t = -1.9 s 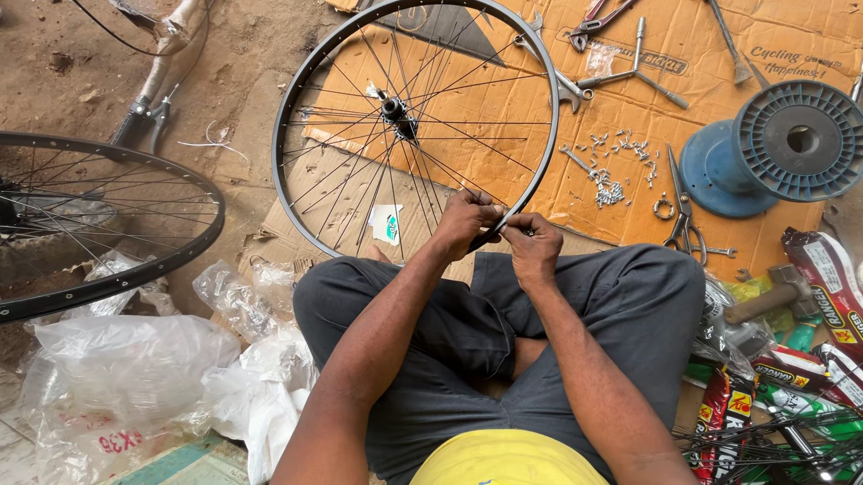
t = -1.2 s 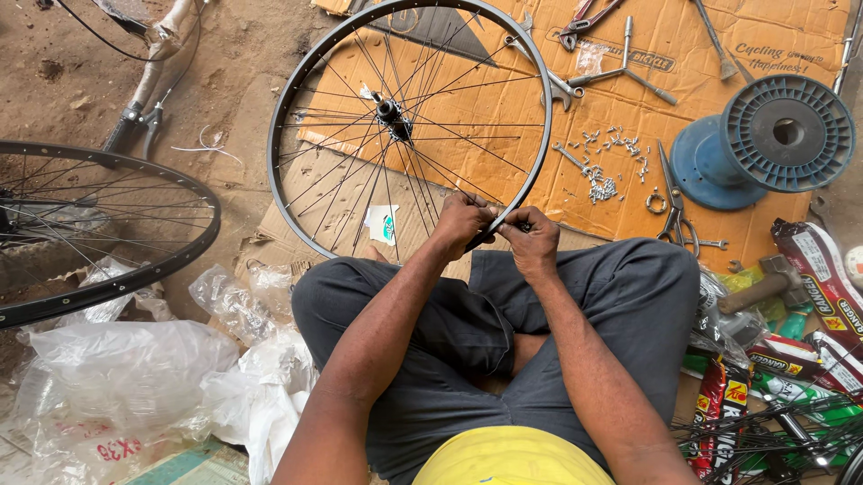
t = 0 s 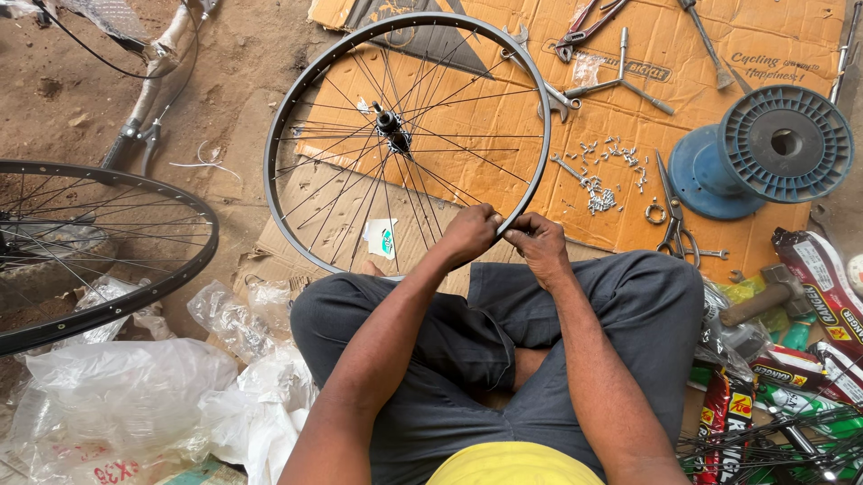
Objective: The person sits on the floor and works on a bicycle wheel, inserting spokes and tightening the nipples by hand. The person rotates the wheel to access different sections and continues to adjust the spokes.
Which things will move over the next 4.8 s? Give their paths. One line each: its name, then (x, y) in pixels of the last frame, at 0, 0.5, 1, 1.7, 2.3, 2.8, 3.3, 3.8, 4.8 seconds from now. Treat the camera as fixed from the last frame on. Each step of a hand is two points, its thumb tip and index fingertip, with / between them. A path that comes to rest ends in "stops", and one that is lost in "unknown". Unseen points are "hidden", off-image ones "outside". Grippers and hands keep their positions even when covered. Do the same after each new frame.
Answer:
partly laced black bicycle wheel: (406, 145) (407, 142) (410, 144) (410, 146) (408, 148) (412, 145) (407, 148) (403, 119) (403, 122)
bunch of loose black spokes: hidden hidden hidden hidden hidden hidden (418, 214) (427, 196) (524, 248)
left hand: (501, 215)/(494, 226) (501, 214)/(495, 225) (506, 213)/(501, 221) (505, 214)/(499, 223) (508, 216)/(502, 228) (503, 216)/(498, 229) (495, 216)/(491, 225) (498, 184)/(485, 187) (449, 223)/(410, 208)
right hand: (505, 234)/(507, 230) (504, 235)/(506, 229) (504, 233)/(506, 231) (502, 236)/(505, 232) (515, 234)/(515, 229) (506, 226)/(501, 226) (409, 173)/(424, 142) (408, 184)/(424, 172) (437, 222)/(472, 226)

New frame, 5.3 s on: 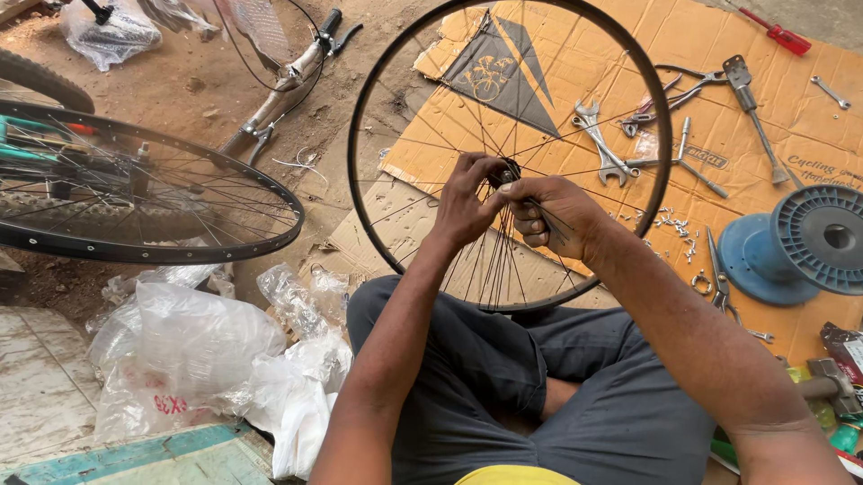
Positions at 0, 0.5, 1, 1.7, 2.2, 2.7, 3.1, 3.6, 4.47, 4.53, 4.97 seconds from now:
partly laced black bicycle wheel: (510, 151) (509, 178) (500, 168) (498, 170) (497, 168) (500, 167) (497, 168) (499, 168) (493, 162) stops
bunch of loose black spokes: (542, 218) (531, 122) (539, 108) (544, 157) (598, 87) (495, 130) (525, 97) (529, 101) (487, 104) (483, 103) (514, 84)
left hand: (508, 193)/(496, 160) (505, 189)/(485, 176) (471, 194)/(471, 193) (477, 194)/(466, 188) (472, 193)/(470, 191) (477, 194)/(470, 193) (479, 194)/(468, 193) (479, 195)/(471, 193) (478, 175)/(469, 177) (477, 175)/(468, 175) (478, 187)/(472, 184)
right hand: (508, 187)/(528, 197) (521, 118)/(536, 132) (574, 81)/(545, 116) (527, 161)/(536, 156) (609, 75)/(599, 93) (487, 142)/(499, 129) (506, 97)/(518, 122) (524, 96)/(525, 113) (485, 106)/(496, 105) (484, 103)/(495, 109) (515, 71)/(514, 89)

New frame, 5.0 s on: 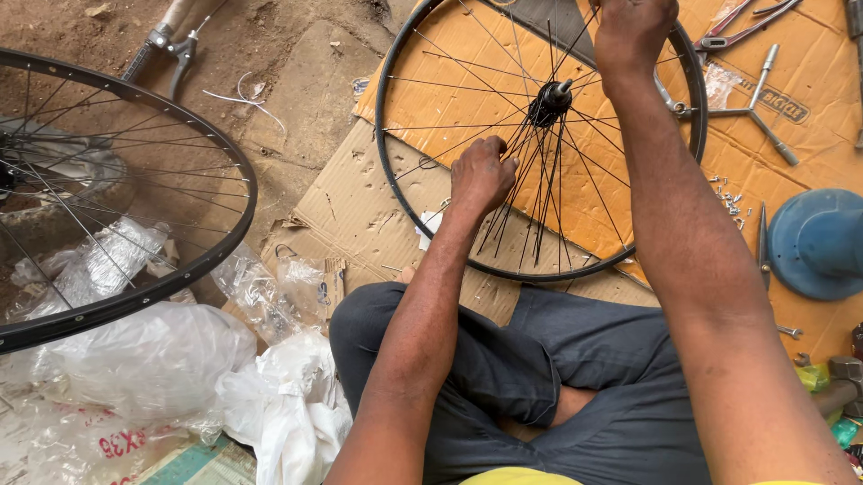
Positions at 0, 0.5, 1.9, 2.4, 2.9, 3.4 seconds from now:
left hand: (512, 163)/(502, 153) (503, 152)/(500, 151) (499, 148)/(488, 146) (499, 141)/(482, 139) (495, 167)/(486, 156) (521, 164)/(503, 170)
right hand: outside/(591, 13) (602, 0)/(597, 23) (494, 84)/(495, 76) (524, 154)/(529, 130) outside/(652, 14) (637, 124)/(636, 134)

